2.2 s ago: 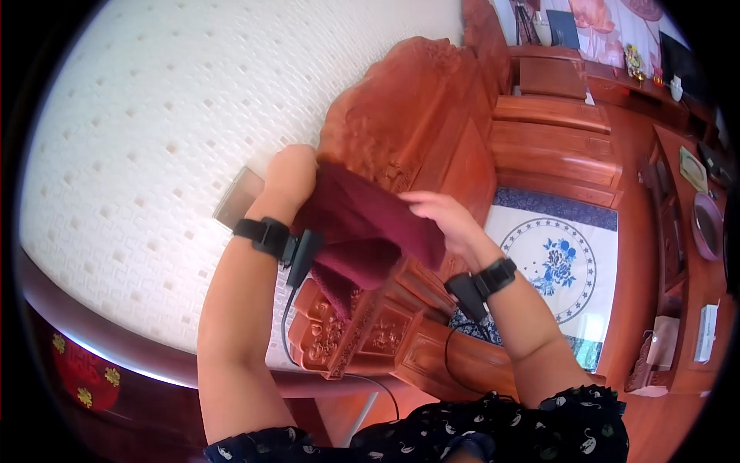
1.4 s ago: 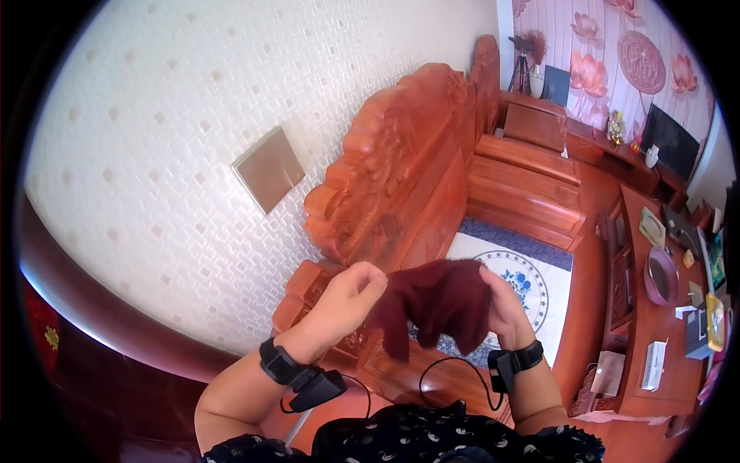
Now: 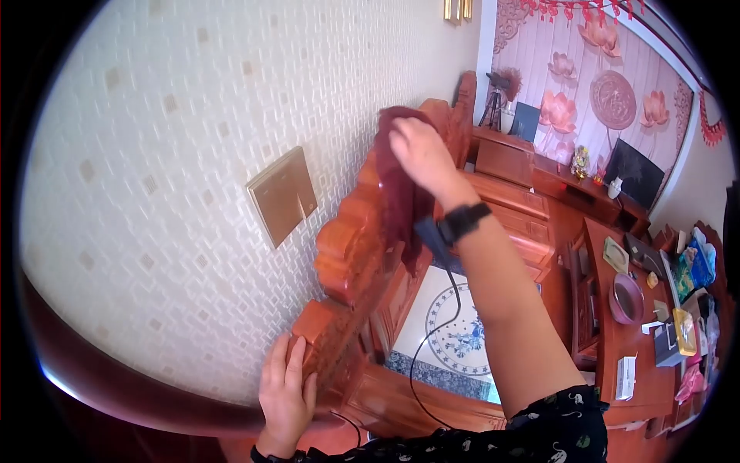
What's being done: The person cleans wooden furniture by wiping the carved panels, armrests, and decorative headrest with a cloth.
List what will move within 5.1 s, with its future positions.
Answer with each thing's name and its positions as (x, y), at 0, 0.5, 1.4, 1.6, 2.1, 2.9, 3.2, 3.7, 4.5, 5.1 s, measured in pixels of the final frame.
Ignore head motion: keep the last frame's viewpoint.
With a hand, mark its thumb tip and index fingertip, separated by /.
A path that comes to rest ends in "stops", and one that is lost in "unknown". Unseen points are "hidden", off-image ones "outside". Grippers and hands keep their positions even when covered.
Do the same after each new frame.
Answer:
maroon cleaning cloth: (399, 174) (391, 175) (411, 139) (408, 148) (396, 180) (420, 124) (417, 129) (409, 226) (425, 198) (422, 230)
right hand: (395, 139)/(394, 130) (381, 155)/(379, 142) (403, 108)/(404, 109) (398, 120)/(398, 118) (382, 160)/(385, 150) (421, 99)/(412, 104) (419, 113)/(409, 110) (391, 230)/(397, 208) (413, 187)/(420, 174) (399, 230)/(404, 213)

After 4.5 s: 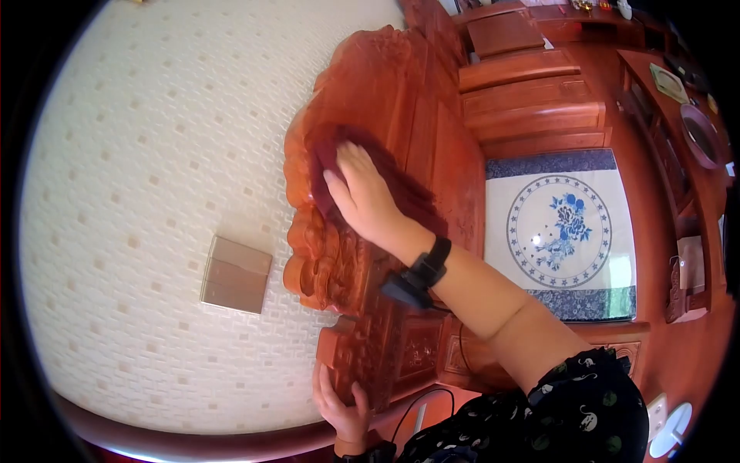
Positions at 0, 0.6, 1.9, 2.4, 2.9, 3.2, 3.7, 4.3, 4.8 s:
maroon cleaning cloth: (358, 176) (388, 204) (385, 240) (386, 247) (398, 252) (401, 224) (374, 269) (386, 252) (377, 266)
right hand: (333, 178)/(336, 154) (358, 224)/(356, 200) (363, 246)/(359, 223) (373, 239)/(357, 225) (381, 237)/(372, 213) (368, 243)/(357, 224) (364, 269)/(358, 246) (366, 266)/(355, 248) (374, 263)/(361, 247)

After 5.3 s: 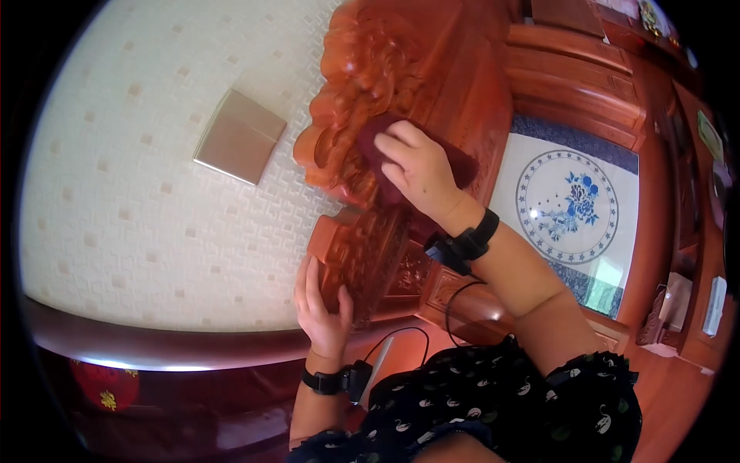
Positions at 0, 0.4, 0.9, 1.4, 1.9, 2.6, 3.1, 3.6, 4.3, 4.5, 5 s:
maroon cleaning cloth: (399, 156) (388, 153) (386, 196) (369, 182) (381, 218) (412, 252) (427, 265) (401, 293) (447, 212) (418, 167) (404, 163)
left hand: (338, 287)/(314, 260) (336, 287)/(311, 259) (333, 289)/(307, 260) (333, 289)/(308, 262) (330, 290)/(304, 262) (325, 298)/(301, 273) (406, 293)/(402, 265) (360, 271)/(377, 258) (327, 287)/(322, 266) (339, 280)/(314, 248) (337, 274)/(313, 242)
right hand: (386, 161)/(379, 139) (387, 159)/(374, 139) (382, 175)/(374, 156) (370, 190)/(355, 172) (378, 181)/(364, 160) (417, 208)/(393, 205) (445, 218)/(412, 224) (461, 252)/(453, 228) (454, 178)/(447, 155) (413, 143)/(415, 119) (406, 159)/(389, 145)

